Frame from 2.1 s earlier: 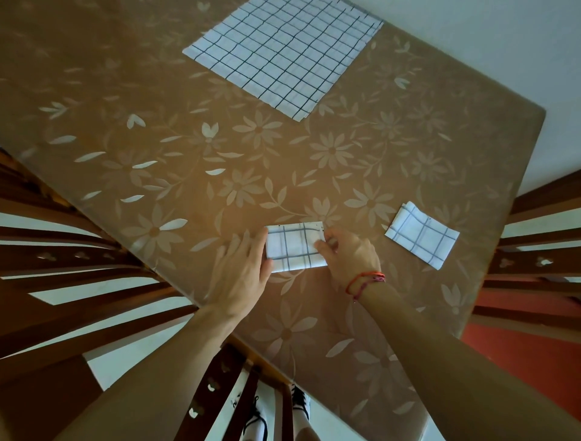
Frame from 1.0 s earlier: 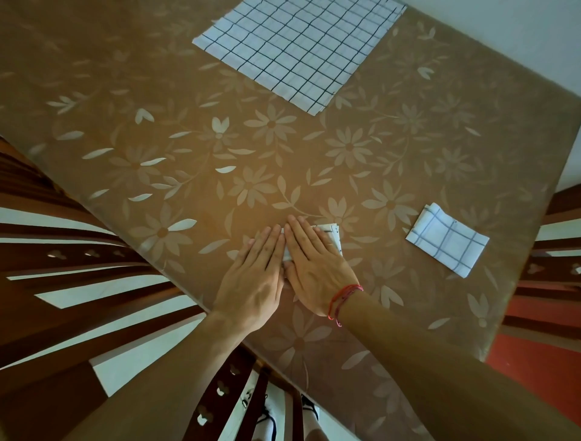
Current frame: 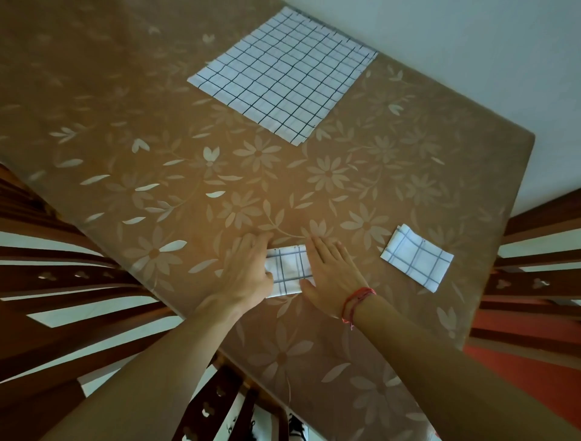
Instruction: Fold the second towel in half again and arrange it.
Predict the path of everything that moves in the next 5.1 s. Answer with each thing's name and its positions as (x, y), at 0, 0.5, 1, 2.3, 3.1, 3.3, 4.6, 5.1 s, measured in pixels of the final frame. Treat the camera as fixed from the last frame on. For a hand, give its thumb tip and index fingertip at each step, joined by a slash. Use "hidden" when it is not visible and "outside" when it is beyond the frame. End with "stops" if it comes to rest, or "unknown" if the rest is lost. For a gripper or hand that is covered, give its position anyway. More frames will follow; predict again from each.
white checked towel: (289, 270) (282, 279) (260, 256) (250, 264) (251, 261) (250, 260) stops
left hand: (263, 270)/(272, 237) (278, 260)/(269, 229) (240, 265)/(237, 255) (205, 267)/(199, 266) (224, 235)/(228, 233) (234, 240)/(236, 236) unknown
right hand: (302, 274)/(308, 235) (281, 257)/(273, 245) (273, 256)/(278, 243) (269, 243)/(264, 235) (281, 255)/(283, 260) (262, 270)/(268, 275) (245, 270)/(264, 237) (244, 274)/(264, 241)

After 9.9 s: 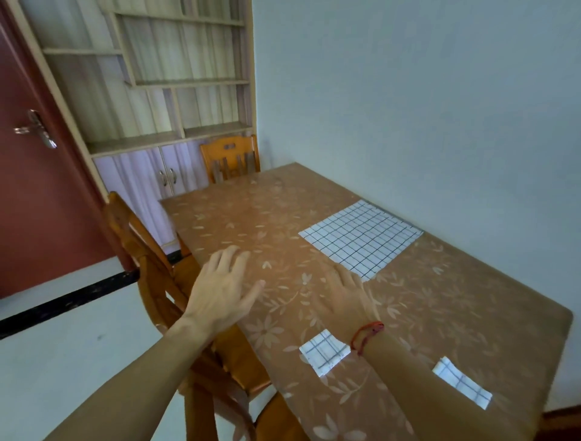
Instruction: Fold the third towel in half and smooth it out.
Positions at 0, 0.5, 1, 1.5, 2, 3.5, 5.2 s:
white checked towel: (362, 237) (362, 237) (362, 237) (362, 237) (362, 237) (362, 237) (297, 247)
left hand: (261, 280)/(245, 256) (142, 300)/(120, 274) outside (42, 241)/(35, 230) (142, 183)/(138, 173) (291, 229)/(297, 225) (245, 232)/(245, 231)
right hand: (312, 290)/(318, 260) (208, 292)/(218, 257) (74, 287)/(94, 255) (100, 243)/(116, 222) (183, 196)/(204, 186) (306, 278)/(316, 280) (285, 281)/(289, 284)

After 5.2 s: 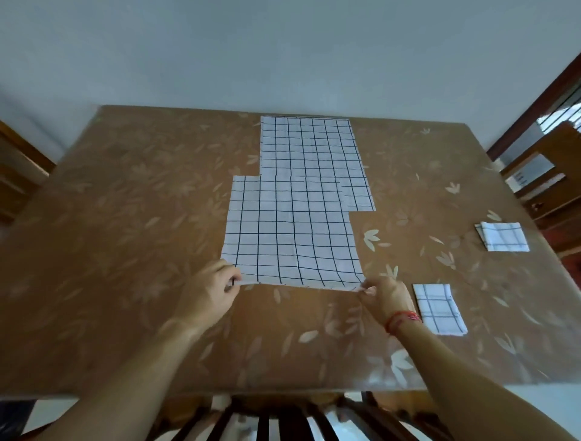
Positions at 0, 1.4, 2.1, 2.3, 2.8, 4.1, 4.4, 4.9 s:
white checked towel: (290, 232) (293, 266) (289, 266) (290, 265) (291, 263) (288, 264) stops
left hand: (233, 284)/(237, 283) (282, 332)/(286, 310) (283, 328)/(282, 304) (279, 331)/(274, 305) (237, 332)/(225, 310) (234, 328)/(227, 301) (233, 328)/(224, 309) (232, 330)/(226, 311)
right hand: (358, 290)/(358, 287) (345, 228)/(348, 236) (288, 325)/(297, 301) (289, 324)/(297, 299) (254, 332)/(263, 300) (347, 278)/(355, 278) (349, 252)/(354, 252) (337, 243)/(353, 240)

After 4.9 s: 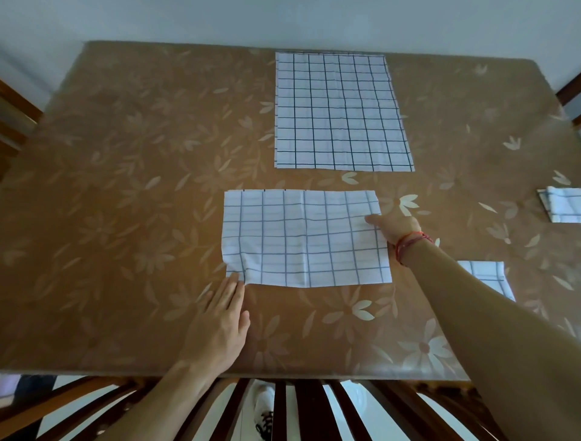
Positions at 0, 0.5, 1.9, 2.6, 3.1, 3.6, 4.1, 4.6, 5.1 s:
white checked towel: (305, 236) (327, 239) hidden (320, 277) (319, 267) stops
left hand: (246, 311)/(239, 288) (233, 303)/(224, 274) unknown
right hand: (369, 212)/(388, 209) (393, 236)/(402, 245) unknown

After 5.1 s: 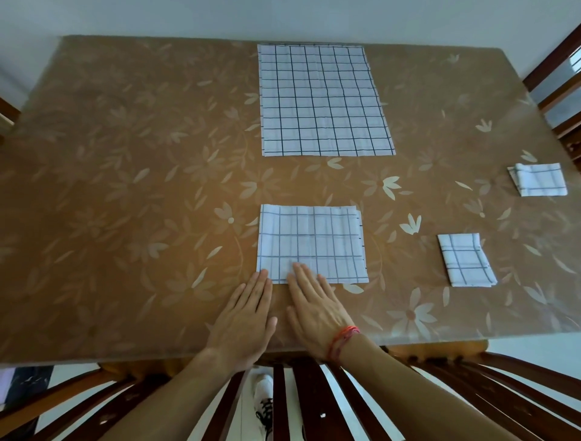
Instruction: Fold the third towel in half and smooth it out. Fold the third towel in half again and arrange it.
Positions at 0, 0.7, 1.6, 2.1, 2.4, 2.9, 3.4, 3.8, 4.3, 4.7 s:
white checked towel: (311, 244) (311, 244) (312, 242) (311, 242) (317, 246) (337, 244) (327, 270) (322, 276) (316, 281) (316, 266)
left hand: (272, 313)/(264, 283) (273, 311)/(266, 278) (272, 306)/(269, 273) (272, 307)/(269, 272) (271, 309)/(266, 275) (285, 303)/(282, 265) (283, 300)/(291, 277) (269, 303)/(288, 277) (272, 310)/(282, 293) (278, 290)/(279, 285)
right hand: (289, 303)/(292, 271) (343, 308)/(357, 275) (352, 219)/(358, 236) (347, 233)/(348, 239) (360, 240)/(358, 242) (350, 279)/(352, 279) (335, 309)/(337, 307) (357, 318)/(364, 299) (357, 315)/(357, 306) (357, 284)/(359, 282)

